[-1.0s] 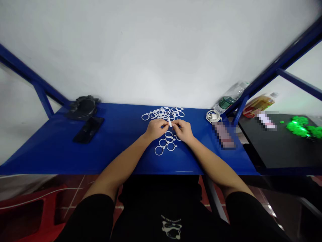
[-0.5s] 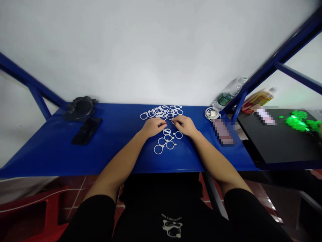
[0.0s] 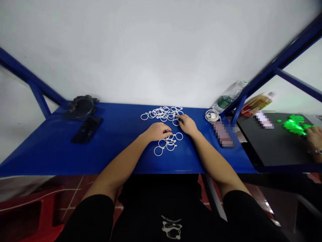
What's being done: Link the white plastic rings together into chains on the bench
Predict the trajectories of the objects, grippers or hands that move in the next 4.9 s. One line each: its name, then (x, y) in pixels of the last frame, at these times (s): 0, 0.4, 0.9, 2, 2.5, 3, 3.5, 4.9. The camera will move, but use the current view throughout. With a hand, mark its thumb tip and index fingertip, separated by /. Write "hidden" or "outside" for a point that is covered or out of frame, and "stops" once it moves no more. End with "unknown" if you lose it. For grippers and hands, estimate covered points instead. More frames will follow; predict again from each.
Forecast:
white plastic ring: hidden hidden hidden hidden hidden hidden (153, 116) (169, 119)
left hand: (171, 133)/(171, 132) (169, 127)/(170, 127) (169, 127)/(171, 125) (172, 130)/(175, 130) (170, 125)/(173, 122) (168, 123)/(169, 124) (156, 116)/(156, 114) (166, 121)/(168, 118)
right hand: (180, 121)/(175, 117) (178, 123)/(177, 122) (173, 124)/(170, 122) (173, 121)/(172, 122) (171, 124)/(172, 118) (170, 123)/(169, 124) (177, 120)/(175, 119) (171, 125)/(168, 114)

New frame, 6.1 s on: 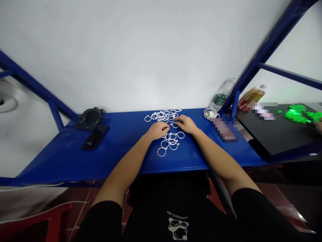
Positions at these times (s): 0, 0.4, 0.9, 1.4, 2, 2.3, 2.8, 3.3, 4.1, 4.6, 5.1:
white plastic ring: hidden hidden (169, 122) (168, 125) (168, 126) (169, 124) (170, 130) stops
left hand: (168, 128)/(170, 129) (168, 126)/(169, 127) (169, 129)/(170, 129) (169, 129)/(168, 130) (168, 125)/(169, 123) (169, 120)/(169, 120) (172, 128)/(175, 123) (166, 124)/(167, 121) (164, 121)/(165, 122) (166, 124)/(166, 125) (161, 119)/(160, 120)
right hand: (176, 123)/(174, 120) (174, 123)/(171, 120) (174, 125)/(171, 121) (175, 125)/(171, 121) (171, 125)/(170, 125) (171, 121)/(170, 122) (176, 120)/(172, 118) (176, 118)/(175, 119) (173, 121)/(171, 121) (171, 121)/(170, 118) (179, 116)/(176, 113)

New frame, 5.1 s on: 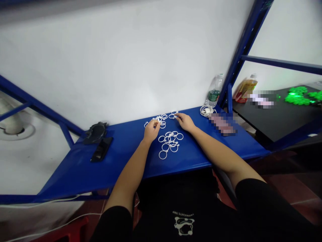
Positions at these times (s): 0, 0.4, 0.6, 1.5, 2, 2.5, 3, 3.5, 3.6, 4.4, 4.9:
white plastic ring: (158, 120) (158, 122) (167, 125) (174, 126) (173, 128) hidden hidden hidden hidden hidden hidden
white plastic ring: (146, 124) (146, 124) (146, 124) (147, 124) (148, 123) (167, 125) (169, 127) (173, 129) (173, 129) hidden hidden
white plastic ring: (172, 116) (172, 116) (172, 116) (172, 116) (172, 116) (172, 116) (172, 116) (172, 116) (172, 116) (169, 121) (168, 127)
left hand: (158, 123)/(159, 124) (159, 124)/(159, 121) (166, 127)/(167, 124) (150, 123)/(149, 121) (150, 124)/(150, 122) (165, 130)/(167, 129) (166, 128)/(167, 126) (155, 127)/(155, 124) (156, 127)/(155, 124) (165, 125)/(164, 119) (167, 128)/(167, 123)
right hand: (176, 118)/(173, 115) (171, 121)/(169, 121) (169, 125)/(166, 125) (173, 123)/(173, 124) (172, 125)/(171, 125) (168, 125)/(166, 123) (169, 123)/(168, 124) (174, 122)/(174, 123) (175, 121)/(173, 119) (172, 123)/(170, 122) (169, 127)/(165, 127)

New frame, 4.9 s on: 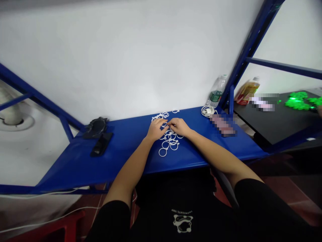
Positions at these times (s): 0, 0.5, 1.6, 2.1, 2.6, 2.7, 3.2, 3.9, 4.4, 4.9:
white plastic ring: (175, 111) (176, 112) (168, 120) (169, 125) hidden hidden hidden hidden hidden hidden
white plastic ring: hidden hidden hidden (155, 122) (166, 121) (168, 122) (169, 125) (171, 127) hidden hidden
left hand: (168, 126)/(168, 121) (173, 133)/(172, 126) (165, 124)/(165, 123) (157, 124)/(157, 124) (165, 124)/(167, 122) (167, 126)/(169, 122) (168, 125)/(171, 123) (159, 124)/(158, 123) stops
right hand: (170, 125)/(166, 126) (178, 114)/(176, 111) (171, 122)/(168, 123) (174, 125)/(168, 126) (171, 121)/(168, 117) (171, 122)/(168, 120) (171, 123)/(168, 123) (172, 123)/(170, 123) (172, 125)/(169, 125) (172, 126)/(168, 126)

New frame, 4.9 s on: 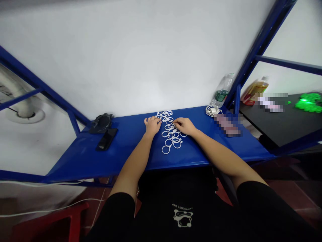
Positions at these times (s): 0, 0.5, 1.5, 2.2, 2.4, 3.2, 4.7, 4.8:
white plastic ring: (159, 118) (159, 116) (173, 124) (175, 125) (175, 125) hidden hidden hidden
left hand: (161, 121)/(161, 120) (160, 117)/(160, 115) (172, 124)/(173, 124) (165, 123)/(167, 120) (164, 122)/(163, 119) (162, 119)/(162, 119) (163, 122)/(164, 122) (163, 121)/(164, 121)
right hand: (175, 124)/(172, 124) (175, 123)/(172, 122) (174, 123)/(172, 124) (177, 118)/(175, 118) stops

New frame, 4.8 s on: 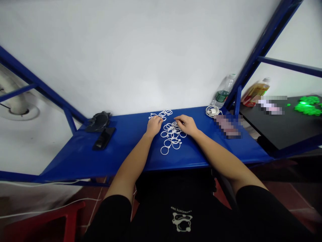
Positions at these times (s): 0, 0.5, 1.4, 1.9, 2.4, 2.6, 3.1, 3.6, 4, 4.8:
white plastic ring: (163, 119) (175, 118) (178, 122) hidden hidden hidden hidden hidden hidden hidden
white plastic ring: hidden hidden (151, 117) (152, 115) (172, 120) (174, 121) (173, 122) (173, 122) (175, 124) hidden
white plastic ring: hidden hidden hidden hidden hidden hidden hidden hidden (159, 117) (171, 122)
left hand: (162, 121)/(163, 121) (173, 119)/(173, 118) (154, 118)/(153, 116) (156, 116)/(154, 113) (174, 124)/(172, 118) (173, 124)/(172, 122) (173, 123)/(172, 124) (172, 123)/(171, 122) (159, 121)/(159, 119) (171, 122)/(172, 122)

